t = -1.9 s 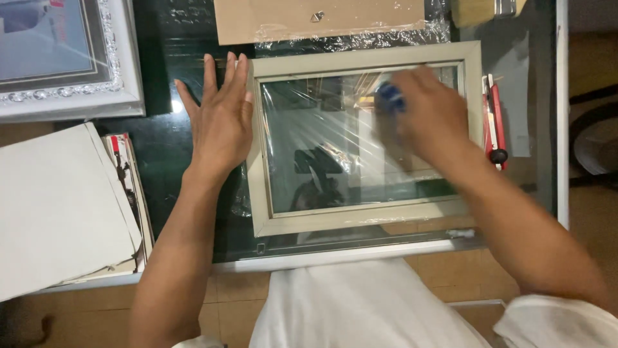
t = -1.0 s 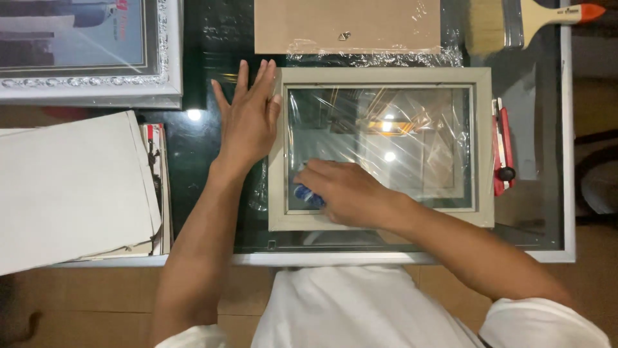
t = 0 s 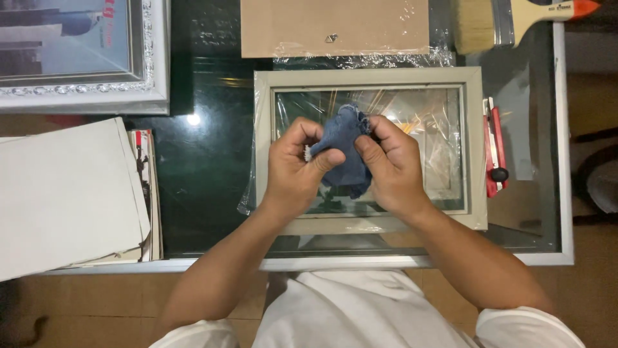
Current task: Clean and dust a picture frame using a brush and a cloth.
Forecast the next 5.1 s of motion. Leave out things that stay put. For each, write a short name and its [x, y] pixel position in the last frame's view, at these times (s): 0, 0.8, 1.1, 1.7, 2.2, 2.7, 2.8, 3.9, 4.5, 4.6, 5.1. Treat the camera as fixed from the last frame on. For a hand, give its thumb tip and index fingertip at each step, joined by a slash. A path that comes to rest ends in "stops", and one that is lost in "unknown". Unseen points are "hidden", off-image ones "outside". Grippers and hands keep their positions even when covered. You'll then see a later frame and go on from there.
blue cloth: [345, 150] [334, 141] [330, 141] [285, 115] [346, 110] [398, 106] [316, 112] [359, 146] [430, 144] [409, 151] [302, 185]
left hand: [344, 153]/[327, 144] [328, 145]/[340, 118] [325, 135]/[332, 99] [272, 100]/[268, 92] [393, 107]/[387, 95] [391, 111]/[381, 101] [311, 117]/[299, 113] [355, 147]/[345, 145] [421, 151]/[414, 141] [453, 150]/[449, 142] [297, 179]/[288, 179]
right hand: [358, 137]/[347, 133] [364, 140]/[344, 139] [355, 146]/[337, 139] [468, 81]/[475, 55] [468, 77]/[467, 67] [465, 80]/[463, 66] [468, 78]/[463, 66] [469, 76]/[466, 71] [450, 88]/[461, 74] stops

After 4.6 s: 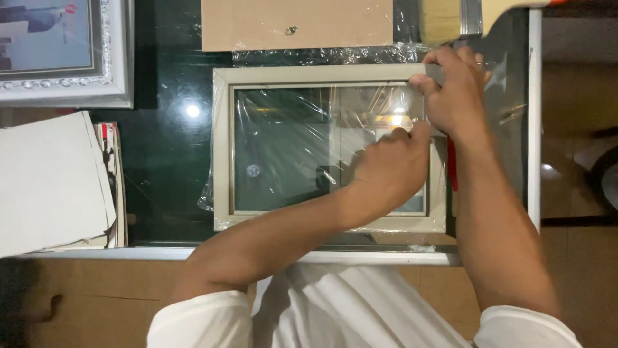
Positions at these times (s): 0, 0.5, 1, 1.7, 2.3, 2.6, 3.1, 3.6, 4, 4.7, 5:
blue cloth: [363, 145] [254, 178] [271, 162] [293, 142] [340, 130] [280, 119] [404, 108] hidden hidden hidden hidden
left hand: [409, 145]/[404, 137] [250, 172]/[240, 171] [408, 166]/[400, 163] [292, 144]/[280, 142] [328, 139]/[321, 128] [279, 128]/[268, 125] [391, 110]/[387, 96] [304, 96]/[293, 92] [384, 102]/[378, 90] [401, 103]/[397, 91] [386, 108]/[377, 101]

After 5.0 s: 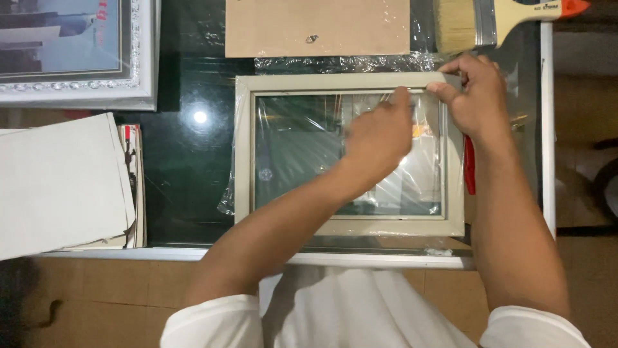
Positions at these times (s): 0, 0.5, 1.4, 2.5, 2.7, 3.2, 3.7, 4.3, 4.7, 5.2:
blue cloth: hidden hidden hidden [395, 135] [362, 143] [278, 164] [299, 164] [324, 163] [444, 154] [302, 140]
left hand: [404, 113]/[395, 105] [338, 120]/[332, 111] [325, 131]/[315, 124] [384, 146]/[377, 135] [440, 149]/[436, 139] [278, 167]/[266, 160] [435, 161]/[431, 150] [323, 170]/[312, 165] [426, 166]/[421, 154] [297, 147]/[288, 143]

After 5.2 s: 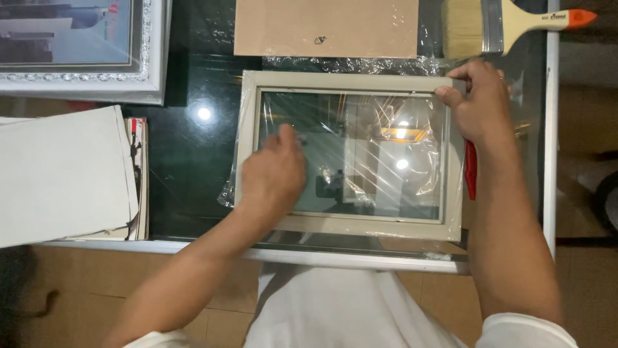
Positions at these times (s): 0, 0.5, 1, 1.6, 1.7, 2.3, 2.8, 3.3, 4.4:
blue cloth: [301, 140] hidden hidden hidden [277, 96] [283, 107] [289, 117] hidden [350, 158]
left hand: [296, 147]/[287, 142] [414, 136]/[410, 124] [322, 120]/[310, 112] [318, 102]/[307, 94] [277, 100]/[265, 96] [442, 108]/[435, 99] [287, 122]/[275, 118] [425, 146]/[422, 134] [346, 164]/[336, 154]

